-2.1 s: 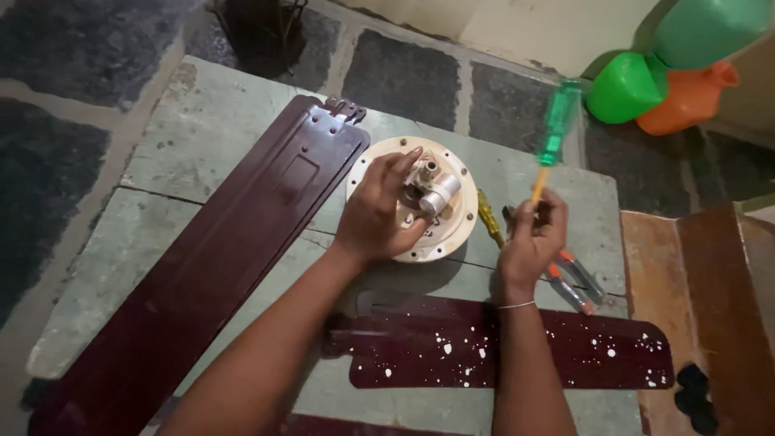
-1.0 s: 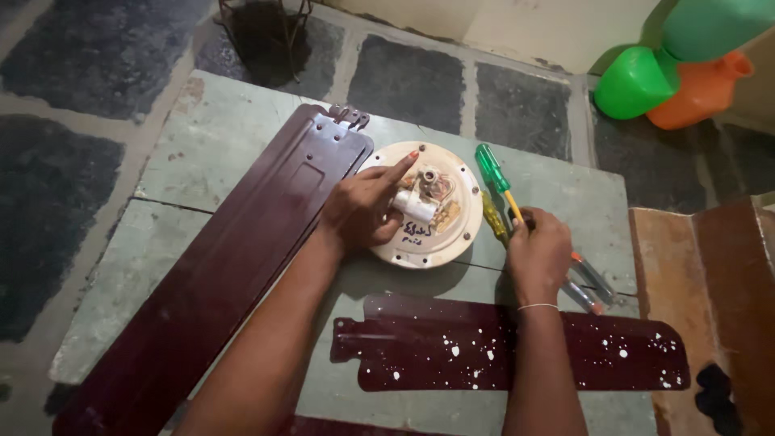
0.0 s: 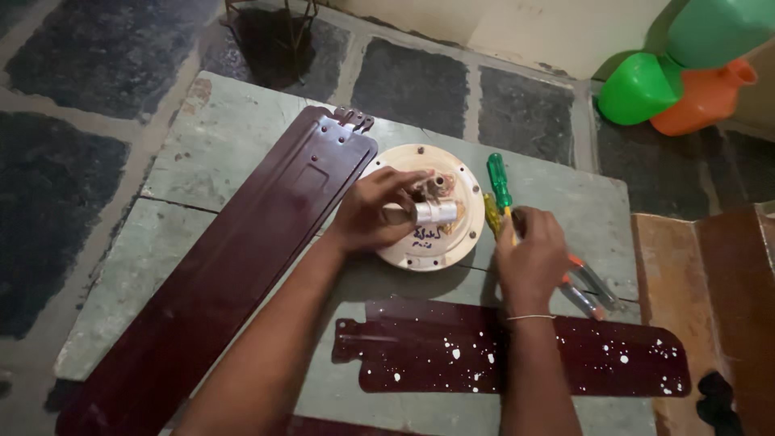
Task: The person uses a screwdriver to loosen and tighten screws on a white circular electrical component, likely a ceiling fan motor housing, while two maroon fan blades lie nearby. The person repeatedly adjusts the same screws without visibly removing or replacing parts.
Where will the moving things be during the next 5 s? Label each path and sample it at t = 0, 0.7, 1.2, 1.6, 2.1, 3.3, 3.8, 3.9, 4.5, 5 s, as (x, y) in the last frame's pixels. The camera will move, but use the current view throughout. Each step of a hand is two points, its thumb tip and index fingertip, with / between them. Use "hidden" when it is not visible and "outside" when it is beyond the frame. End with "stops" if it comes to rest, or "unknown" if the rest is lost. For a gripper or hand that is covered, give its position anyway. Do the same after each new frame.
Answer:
yellow-sleeved screwdriver shaft: (512, 230) (514, 245) (515, 258) stops
left hand: (412, 217)/(428, 173) (377, 163)/(364, 126) (412, 209)/(419, 177) (416, 227)/(413, 189) (410, 214)/(410, 199) (396, 178)/(406, 163) (395, 176)/(405, 165) (393, 176)/(404, 165) (375, 157)/(386, 152) (388, 168)/(391, 150)
right hand: (508, 219)/(517, 216) (493, 219)/(502, 211) (461, 225)/(462, 196) (448, 229)/(451, 206) (441, 232)/(447, 219) (404, 248)/(407, 226) (423, 251)/(435, 235) (415, 258)/(418, 238) (460, 232)/(464, 216) (451, 240)/(456, 209)

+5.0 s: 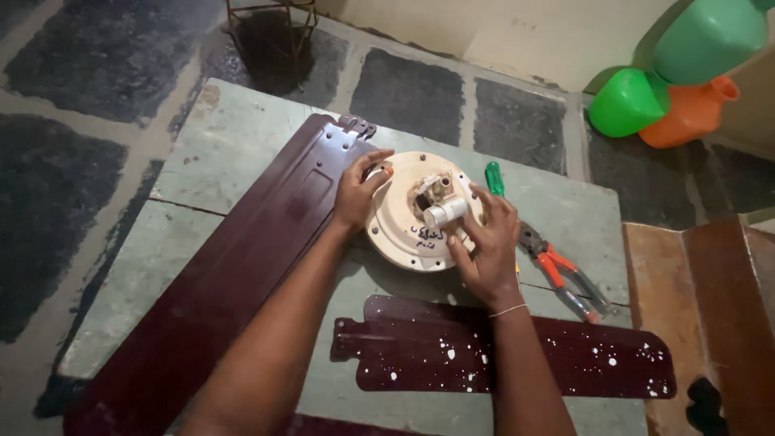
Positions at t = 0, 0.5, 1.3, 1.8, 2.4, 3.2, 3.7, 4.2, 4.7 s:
green screwdriver handle: (494, 179) (494, 179) (494, 179) (494, 179) (502, 187) (517, 168) (688, 241) (631, 194) (615, 193)
yellow-sleeved screwdriver shaft: (517, 265) (517, 265) (517, 265) (517, 265) (513, 228) (532, 219) (568, 225) (525, 228) (515, 228)
left hand: (389, 172)/(392, 155) (378, 159)/(394, 155) (398, 195)/(409, 182) (381, 168)/(387, 164) (393, 184)/(400, 163) (392, 182)/(398, 162) stops
right hand: (450, 240)/(454, 211) (451, 230)/(457, 209) (470, 227)/(472, 222) (489, 227)/(474, 233) (511, 237)/(520, 236) (531, 237)/(527, 238) (550, 218)/(545, 216) (512, 227)/(505, 229) (501, 226)/(498, 230)

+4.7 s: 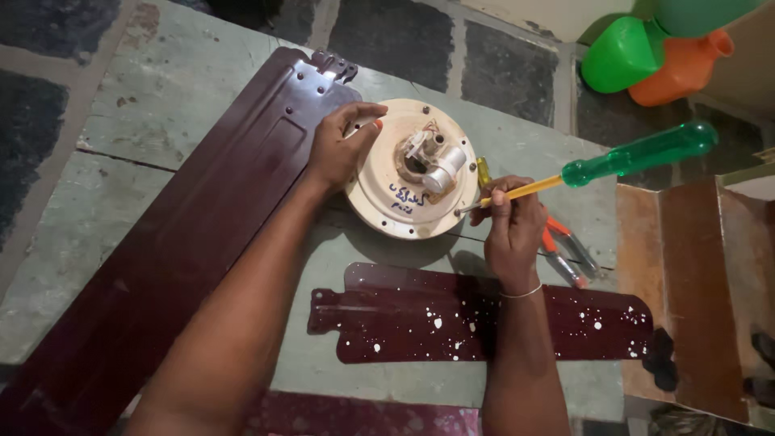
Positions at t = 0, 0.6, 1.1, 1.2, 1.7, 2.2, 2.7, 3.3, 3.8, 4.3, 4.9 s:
green screwdriver handle: (639, 154) (646, 154) (639, 153) (635, 154) (633, 96) (488, 145) stops
yellow-sleeved screwdriver shaft: (521, 191) (525, 191) (520, 191) (518, 191) (589, 168) (511, 198) (509, 198) (507, 184) stops
small yellow tester screwdriver: (484, 173) (484, 173) (484, 173) (484, 173) (484, 173) (484, 173) (484, 173) (492, 199) (483, 218) (498, 203) (531, 185)
right hand: (499, 186)/(494, 191) (503, 187)/(498, 189) (495, 186)/(495, 190) (494, 188)/(492, 190) (565, 178)/(561, 194) (506, 209)/(517, 218) (510, 216)/(521, 215) (487, 211)/(495, 193) (499, 212)/(505, 195) (506, 226)/(507, 226) (502, 195)/(504, 186)

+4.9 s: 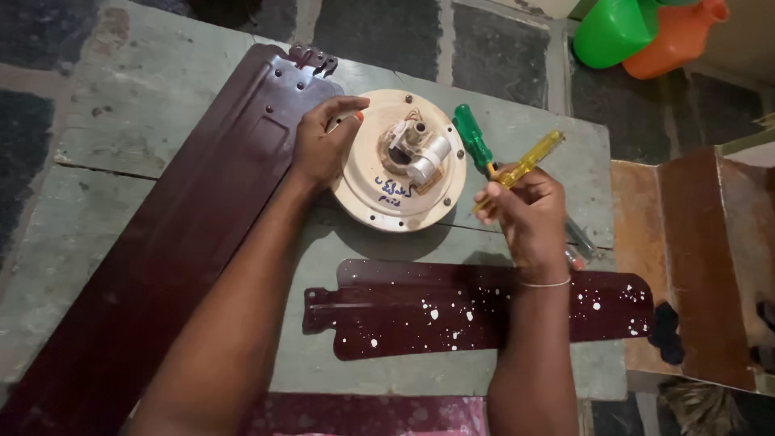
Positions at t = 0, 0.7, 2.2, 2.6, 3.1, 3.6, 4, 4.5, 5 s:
small yellow tester screwdriver: (519, 171) (515, 166) (489, 181) (477, 195) (475, 196) (493, 190) (499, 177) (488, 190) (511, 180)
right hand: (491, 183)/(493, 173) (483, 182)/(562, 124) (462, 192)/(504, 152) (467, 199)/(491, 170) (466, 200)/(485, 175) (466, 196)/(506, 168) (471, 187)/(523, 147) (467, 199)/(501, 174) (477, 184)/(536, 159)

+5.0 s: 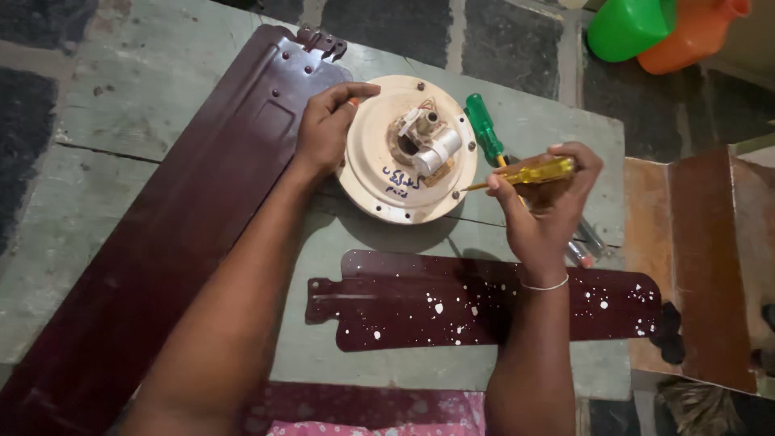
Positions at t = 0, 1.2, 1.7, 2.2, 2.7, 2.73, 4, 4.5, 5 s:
green screwdriver handle: (484, 126) (484, 126) (484, 126) (484, 126) (484, 126) (484, 126) (448, 136) (396, 167) (318, 110)
yellow-sleeved screwdriver shaft: (503, 162) (503, 162) (503, 162) (503, 162) (503, 162) (503, 162) (487, 173) (436, 190) (454, 183)
small yellow tester screwdriver: (527, 174) (497, 185) (548, 168) (554, 156) (530, 158) (529, 157) (552, 171) stops
white circular fan motor housing: (407, 149) (407, 151) (408, 151) (411, 150) (410, 153) (410, 152) (425, 153) stops
left hand: (355, 104)/(377, 93) (359, 103)/(380, 94) (356, 105)/(378, 95) (359, 103)/(379, 95) (361, 103)/(379, 95) (361, 103)/(378, 94) (398, 156)/(384, 90) (374, 128)/(373, 138) (265, 67)/(297, 97)
right hand: (491, 177)/(554, 153) (472, 191)/(509, 169) (507, 171)/(573, 140) (555, 171)/(559, 156) (536, 171)/(542, 154) (536, 169)/(542, 153) (477, 175)/(485, 164) (430, 197)/(432, 165) (456, 198)/(434, 162)

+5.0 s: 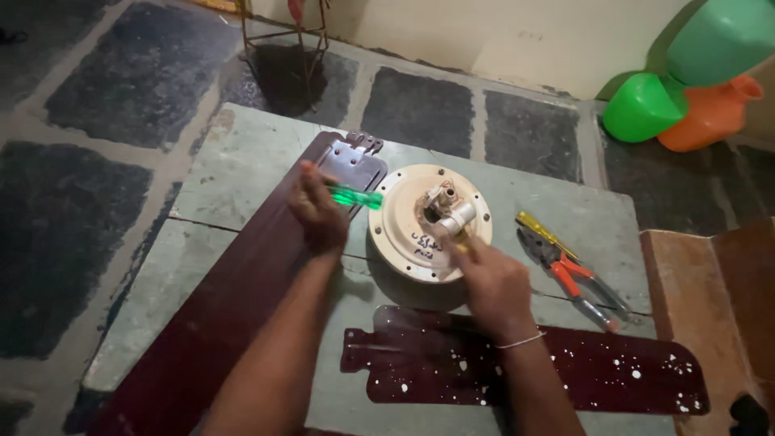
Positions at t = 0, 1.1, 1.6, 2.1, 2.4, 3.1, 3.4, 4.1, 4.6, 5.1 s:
green screwdriver handle: (351, 196) (379, 212) (383, 211) (381, 211) (370, 209) (378, 211) (381, 210) (388, 202) (660, 173) (647, 170)
yellow-sleeved screwdriver shaft: (461, 248) (489, 267) (485, 256) (483, 251) (451, 246) (450, 240) (448, 237) (459, 233) (560, 220) (548, 219)
left hand: (313, 169)/(336, 188) (341, 173)/(363, 194) (342, 173)/(364, 194) (341, 174)/(363, 194) (332, 174)/(352, 191) (345, 177)/(358, 193) (349, 178)/(362, 193) (353, 208)/(367, 157) (401, 192)/(399, 165) (401, 193)/(405, 172)
right hand: (465, 261)/(442, 232) (519, 286)/(540, 284) (518, 270)/(535, 265) (514, 262)/(530, 260) (480, 257)/(487, 257) (475, 255)/(482, 251) (471, 250)/(477, 249) (485, 248)/(485, 241) (521, 231)/(529, 226) (515, 234)/(536, 203)

